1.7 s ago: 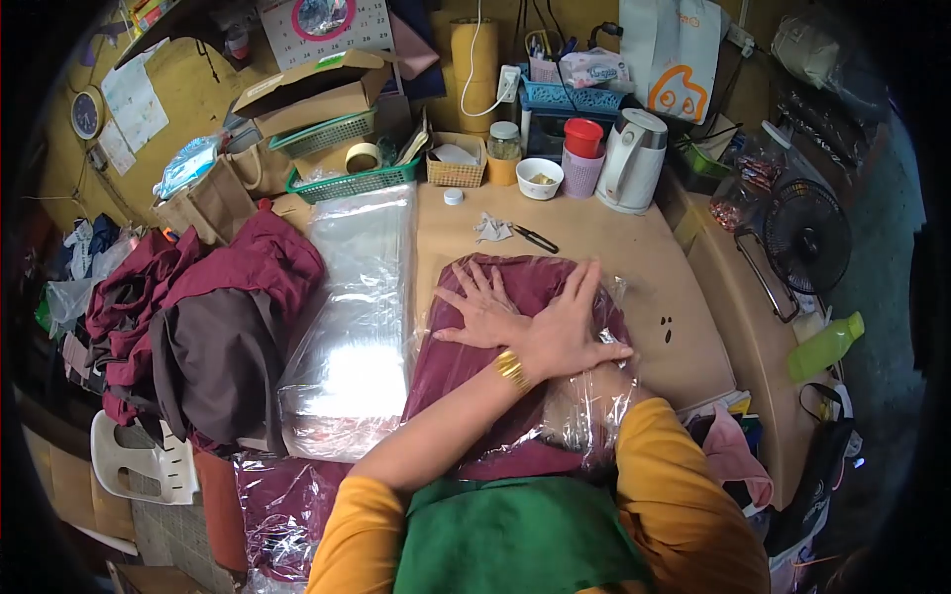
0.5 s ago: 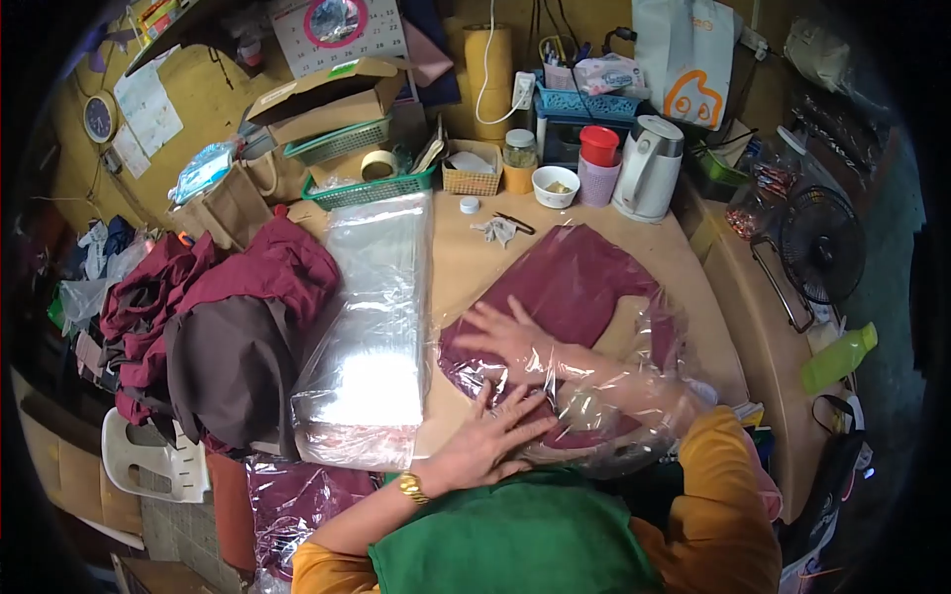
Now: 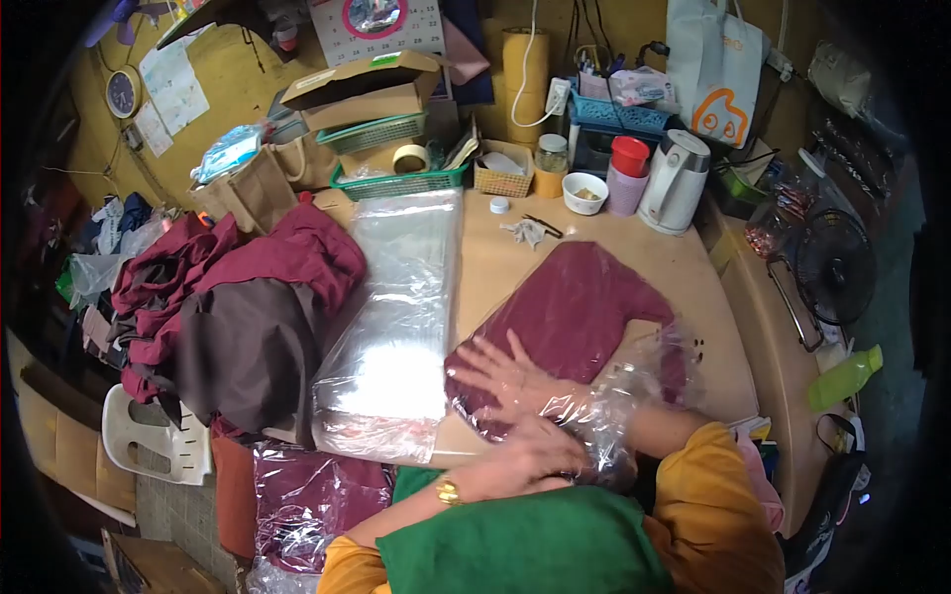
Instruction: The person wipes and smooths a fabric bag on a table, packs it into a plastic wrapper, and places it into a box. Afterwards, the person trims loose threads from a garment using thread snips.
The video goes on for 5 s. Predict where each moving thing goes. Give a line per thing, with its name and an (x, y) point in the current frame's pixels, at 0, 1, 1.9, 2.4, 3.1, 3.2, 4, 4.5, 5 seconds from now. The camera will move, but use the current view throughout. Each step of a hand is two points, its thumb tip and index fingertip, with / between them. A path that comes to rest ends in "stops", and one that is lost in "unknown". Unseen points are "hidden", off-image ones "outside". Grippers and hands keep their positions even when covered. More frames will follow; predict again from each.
maroon fabric shoulder bag: (557, 327) (502, 363) (465, 365) (457, 366) (457, 367) (458, 369) (465, 385) stops
clear plastic wrapper: (587, 364) (544, 381) (546, 363) (525, 361) (538, 359) (530, 362) (485, 360) (494, 355) (486, 360)
left hand: (566, 470)/(577, 448) (422, 378)/(422, 377) (385, 377)/(346, 328) (450, 326)/(425, 293) (448, 326)/(422, 295) unknown
right hand: (482, 410)/(456, 365) (593, 390)/(571, 369) (712, 343)/(715, 328) (596, 256)/(622, 247) (664, 279)/(675, 263) (636, 326)/(636, 292) (598, 314)/(596, 314) (653, 340)/(656, 337) (638, 297)/(645, 297)

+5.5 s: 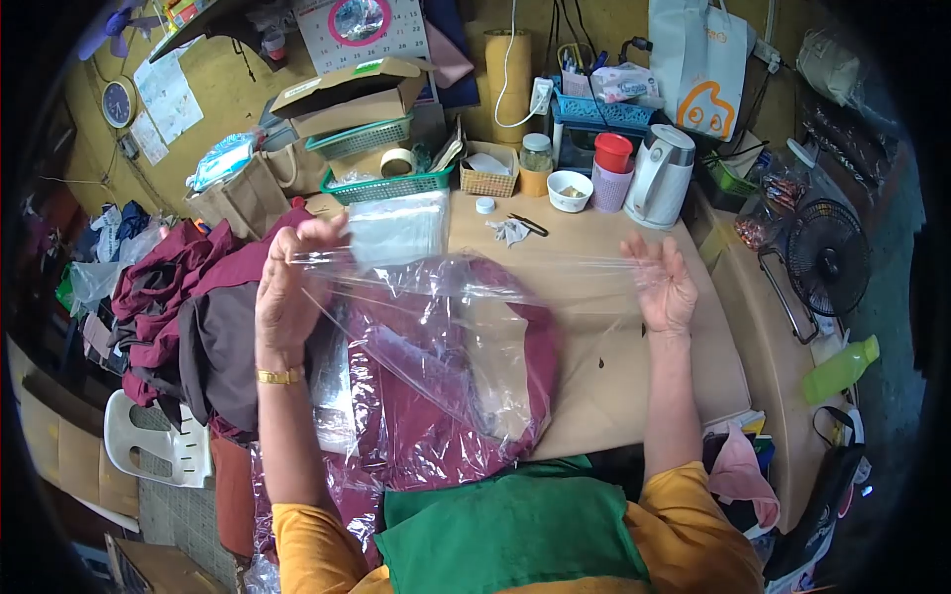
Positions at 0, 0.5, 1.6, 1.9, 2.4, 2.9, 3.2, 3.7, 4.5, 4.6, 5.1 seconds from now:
clear plastic wrapper: (461, 349) (457, 369) (462, 371) (463, 371) (465, 368) (465, 365) stops
left hand: (295, 262)/(307, 262) (521, 352)/(513, 292) (489, 359)/(505, 346) (506, 355)/(512, 349) (509, 373)/(508, 370) (485, 382)/(482, 381) (511, 372)/(499, 356) (516, 369)/(516, 359) (489, 356)/(498, 357) (497, 357)/(503, 360) (506, 368)/(506, 375)
right hand: (671, 245)/(661, 259) (505, 335)/(506, 333) (523, 305)/(501, 318) (531, 306)/(493, 332) (514, 328)/(516, 300) (508, 368)/(513, 355) (499, 363)/(497, 367) (512, 345)/(506, 352) (532, 350)/(534, 358) (530, 349)/(534, 354) (525, 353)/(527, 351)

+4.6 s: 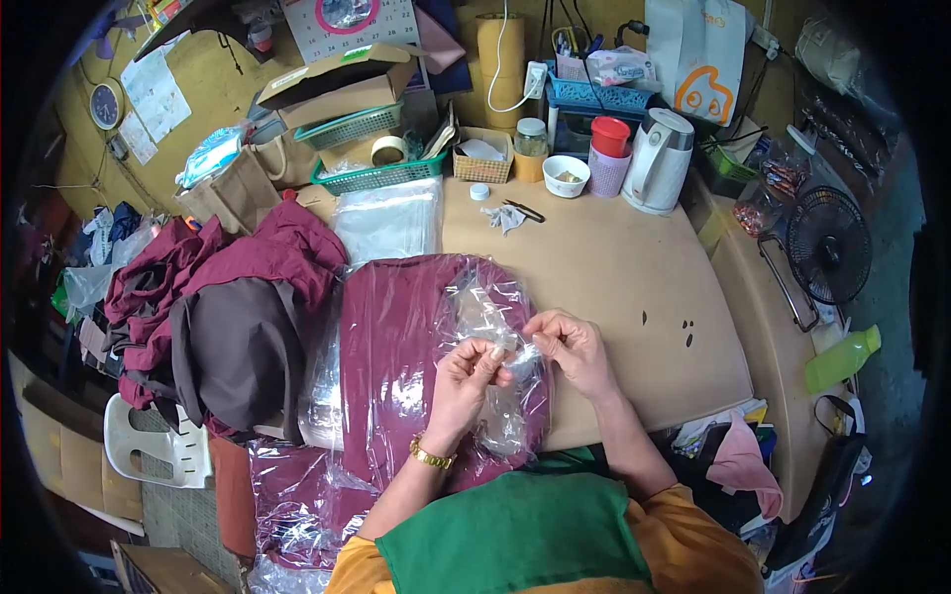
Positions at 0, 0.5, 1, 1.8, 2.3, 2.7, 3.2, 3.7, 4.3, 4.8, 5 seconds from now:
clear plastic wrapper: (458, 359) (454, 361) (453, 361) (454, 363) (453, 361) (453, 361) (453, 363) (454, 364) (457, 361) (476, 357) (482, 363)
left hand: (495, 349)/(502, 351) (505, 361)/(505, 367) (509, 359)/(505, 363) (506, 361)/(495, 359) (509, 364)/(505, 364) (509, 366)/(500, 362) (506, 372)/(503, 365) (510, 376)/(496, 361) (522, 372)/(516, 367) (512, 350)/(506, 349) (462, 355)/(436, 326)
right hand: (529, 340)/(533, 345) (524, 344)/(526, 342) (515, 350)/(517, 342) (539, 356)/(539, 351) (539, 333)/(534, 340) (530, 362)/(533, 362) (516, 369)/(515, 357) (522, 365)/(524, 368) (530, 368)/(526, 370) (589, 290)/(589, 296) (601, 319)/(601, 322)

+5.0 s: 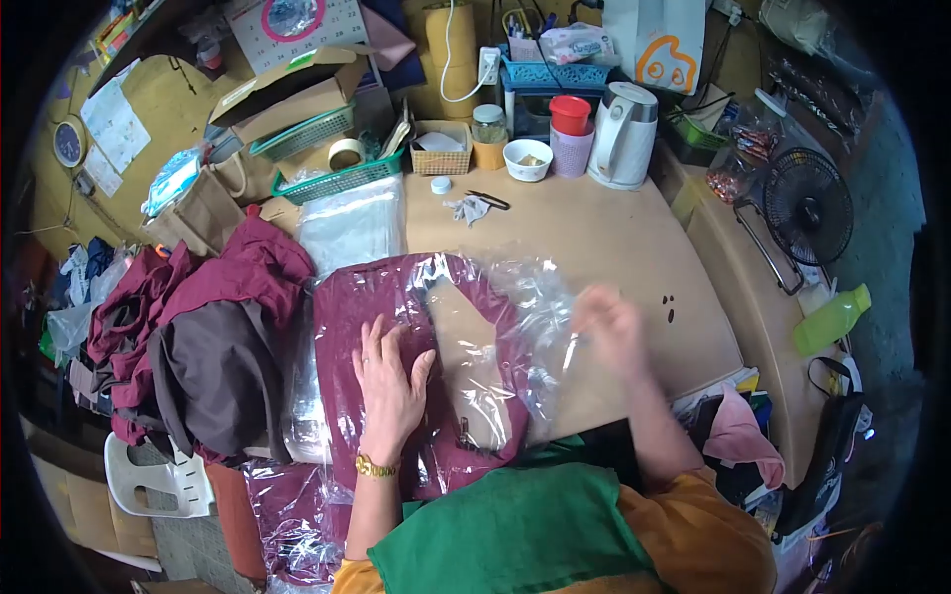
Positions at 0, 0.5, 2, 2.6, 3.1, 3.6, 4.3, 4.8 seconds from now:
maroon fabric shoulder bag: (404, 374) (400, 367) (509, 300) (532, 321) (528, 322) (531, 320) (522, 323) (489, 347)
clear plastic wrapper: (453, 364) (458, 362) (426, 299) (470, 325) (461, 336) (455, 341) (440, 340) (442, 372)
left hand: (433, 357)/(404, 330) (430, 361)/(398, 331) (259, 323)/(281, 289) (257, 404)/(240, 382) (321, 336)/(290, 320) (441, 370)/(422, 330) (437, 386)/(417, 350) (293, 441)/(286, 420)
right hand: (572, 306)/(573, 309) (552, 350)/(564, 319) (590, 317)/(597, 276) (470, 298)/(465, 261) (478, 291)/(477, 253) (473, 288)/(474, 250) (500, 259)/(502, 226) (527, 309)/(523, 281)

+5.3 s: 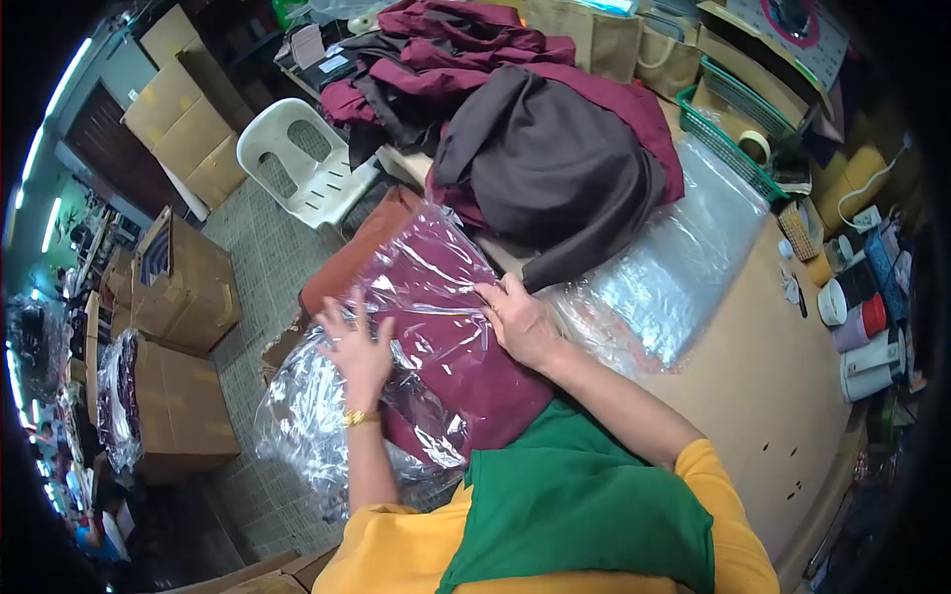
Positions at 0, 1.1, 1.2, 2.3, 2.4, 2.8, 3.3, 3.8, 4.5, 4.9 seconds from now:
maroon fabric shoulder bag: (453, 342) (452, 337) (443, 333) (450, 339) (451, 335) (523, 360) stops
clear plastic wrapper: (409, 364) (417, 352) (411, 350) (417, 355) (422, 354) (495, 386) stops
black thread snips: (801, 297) (801, 297) (801, 297) (801, 297) (801, 297) (801, 297) (798, 295) (800, 334) (816, 364) (821, 416)
maroon and dark gray garment: (557, 166) (557, 166) (557, 166) (557, 166) (557, 166) (557, 166) (557, 166) (559, 150) (727, 348) (719, 370)
left hand: (385, 322)/(350, 291) (432, 335)/(410, 307) (433, 334)/(408, 308) (427, 328)/(408, 296) (424, 324)/(403, 296) (435, 254)/(422, 258) (622, 206)/(621, 168) (672, 179)/(660, 168) (716, 452)/(717, 440) (658, 305)/(648, 273)
right hand: (489, 325)/(483, 289) (486, 387)/(478, 342) (483, 382)/(461, 336) (467, 428)/(477, 414) (473, 424)/(481, 414) (574, 377)/(549, 360) (797, 313)/(801, 311) (803, 336)/(803, 332) (818, 366)/(811, 362) (817, 416)/(824, 418)

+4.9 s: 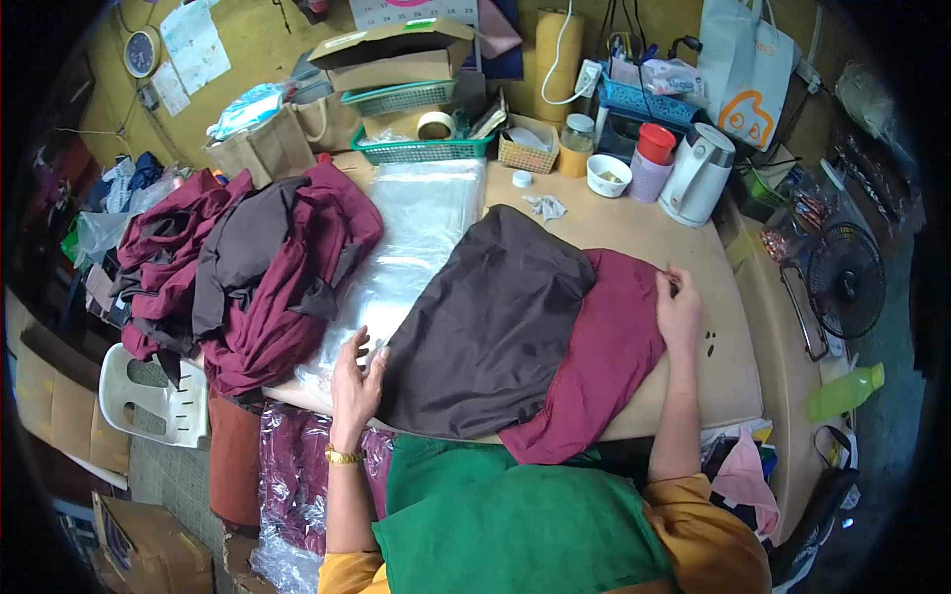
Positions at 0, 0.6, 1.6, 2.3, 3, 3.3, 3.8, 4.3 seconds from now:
black thread snips: (664, 275) (640, 268) (565, 345) (483, 313) (476, 352) (487, 335) (446, 334) (443, 337)
maroon and dark gray garment: (523, 334) (497, 338) (584, 349) (582, 348) (586, 362) (584, 363) (592, 357) (595, 358)
left hand: (387, 352)/(368, 332) (369, 327)/(373, 318) (453, 301)/(429, 284) (427, 334)/(439, 328) (418, 362)/(421, 370) (408, 358)/(414, 374) (420, 339)/(432, 350) (425, 339)/(431, 352)
right hand: (657, 280)/(670, 272) (625, 273)/(642, 259) (564, 349)/(559, 335) (464, 336)/(473, 324) (463, 367)/(476, 351) (467, 356)/(478, 338) (473, 350)/(467, 324) (463, 348)/(468, 345)

